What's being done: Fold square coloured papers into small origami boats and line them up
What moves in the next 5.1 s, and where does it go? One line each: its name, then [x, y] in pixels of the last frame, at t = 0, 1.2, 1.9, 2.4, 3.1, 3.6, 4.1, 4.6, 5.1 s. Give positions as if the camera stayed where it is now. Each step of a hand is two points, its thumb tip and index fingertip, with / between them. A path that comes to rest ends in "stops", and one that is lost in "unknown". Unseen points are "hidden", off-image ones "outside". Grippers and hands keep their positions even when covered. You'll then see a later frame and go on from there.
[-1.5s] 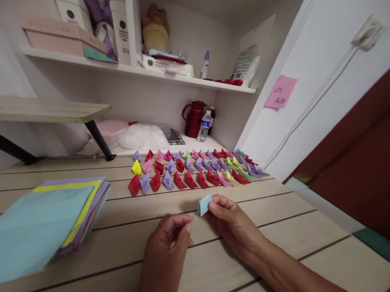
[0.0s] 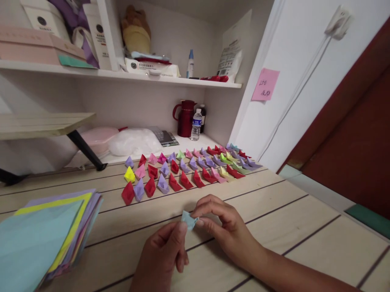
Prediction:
light blue origami paper boat: [189, 221] [192, 221] [193, 222] [192, 224] [190, 219] [191, 221] [189, 224] [189, 225] [193, 232]
left hand: [187, 221]/[182, 254] [191, 225]/[187, 242] [191, 225]/[188, 244] [194, 228]/[188, 245] [193, 227]/[187, 234] [186, 224]/[187, 221] [190, 224]/[194, 232] [191, 226]/[193, 230] [192, 237]/[191, 221]
right hand: [197, 219]/[192, 221] [203, 234]/[191, 205] [202, 235]/[190, 203] [202, 230]/[195, 217] [200, 224]/[197, 226] [200, 224]/[199, 230] [198, 227]/[192, 225] [199, 227]/[194, 234] [200, 227]/[199, 231]

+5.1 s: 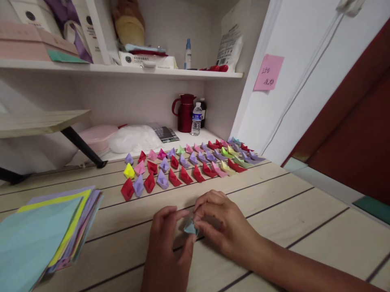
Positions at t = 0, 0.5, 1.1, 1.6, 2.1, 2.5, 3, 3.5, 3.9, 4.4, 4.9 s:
light blue origami paper boat: [191, 227] [197, 236] [195, 237] [197, 240] [197, 239] [197, 240] [199, 235] [199, 236] [199, 238] [195, 229] [196, 226]
left hand: [190, 231]/[189, 216] [195, 232]/[194, 232] [186, 229]/[186, 234] [188, 239]/[190, 237] [186, 237]/[187, 241] [188, 239]/[192, 236] [187, 240]/[194, 241] [186, 242]/[192, 245] [183, 246]/[191, 248] [184, 244]/[189, 245] [185, 246]/[189, 245]
right hand: [198, 222]/[197, 225] [192, 225]/[196, 231] [189, 225]/[196, 235] [188, 228]/[194, 237] [189, 228]/[195, 237] [192, 233]/[197, 240] [195, 243]/[193, 234] [206, 237]/[204, 226] [202, 232]/[207, 234] [201, 229]/[208, 224] [204, 234]/[190, 211]

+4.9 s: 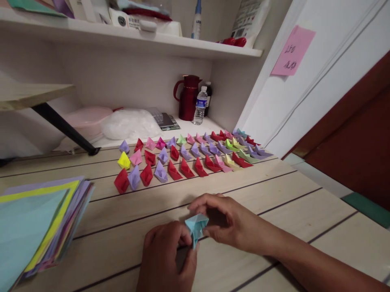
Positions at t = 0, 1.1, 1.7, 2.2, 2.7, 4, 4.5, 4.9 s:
light blue origami paper boat: [196, 227] [196, 230] [194, 233] [194, 232] [194, 233] [192, 236] [186, 234] [185, 231]
left hand: [184, 246]/[189, 248] [182, 243]/[195, 231] [181, 244]/[191, 240] [180, 242]/[193, 237] [180, 241]/[190, 236] [187, 241]/[191, 234] [188, 231]/[178, 216] [185, 228]/[182, 222]
right hand: [206, 237]/[191, 212] [201, 240]/[196, 222] [203, 246]/[191, 222] [202, 241]/[195, 230] [198, 249]/[203, 229] [205, 229]/[194, 232] [201, 231]/[193, 236] [195, 235]/[189, 228]

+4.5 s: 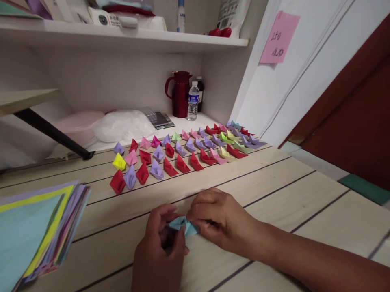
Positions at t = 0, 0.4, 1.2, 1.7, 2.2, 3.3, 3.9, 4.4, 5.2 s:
light blue origami paper boat: [183, 226] [181, 224] [180, 226] [192, 208] [190, 214] [186, 221] [189, 220] [186, 217] [193, 204]
left hand: [185, 224]/[175, 211] [182, 221]/[179, 216] [185, 218]/[179, 215] [182, 221]/[172, 198] [180, 214]/[177, 220] [185, 224]/[179, 208] [187, 224]/[185, 215] [185, 219]/[184, 224] [186, 219]/[187, 221]
right hand: [198, 222]/[190, 228] [190, 225]/[185, 220] [190, 228]/[186, 233] [202, 206]/[201, 214] [201, 213]/[199, 224] [192, 228]/[198, 226] [194, 224]/[192, 205] [199, 218]/[186, 195] [198, 205]/[204, 216]

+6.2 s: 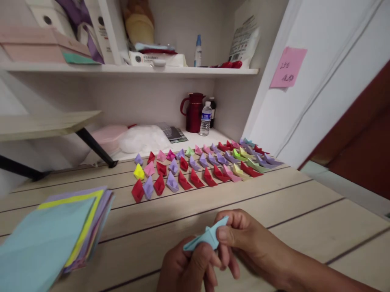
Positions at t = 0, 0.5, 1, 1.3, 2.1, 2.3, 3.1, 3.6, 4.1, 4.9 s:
light blue origami paper boat: [207, 236] [203, 233] [202, 221] [201, 228] [201, 228] [199, 225] [201, 233] [200, 235] [199, 220] [203, 233]
right hand: [214, 231]/[218, 250] [215, 222]/[218, 257] [211, 223]/[205, 226] [208, 229]/[201, 224] [215, 230]/[204, 209] [217, 228]/[211, 219] [216, 230]/[213, 237] [221, 231]/[214, 239] [220, 219]/[216, 227] [219, 226]/[214, 230]

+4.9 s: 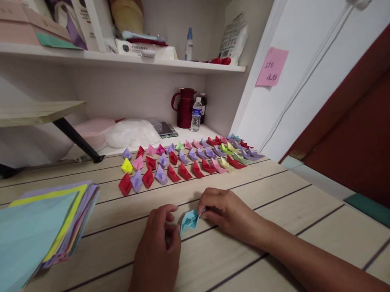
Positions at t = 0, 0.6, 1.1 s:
left hand: [179, 223]/[177, 211] [181, 229]/[184, 213] [173, 232]/[185, 236]

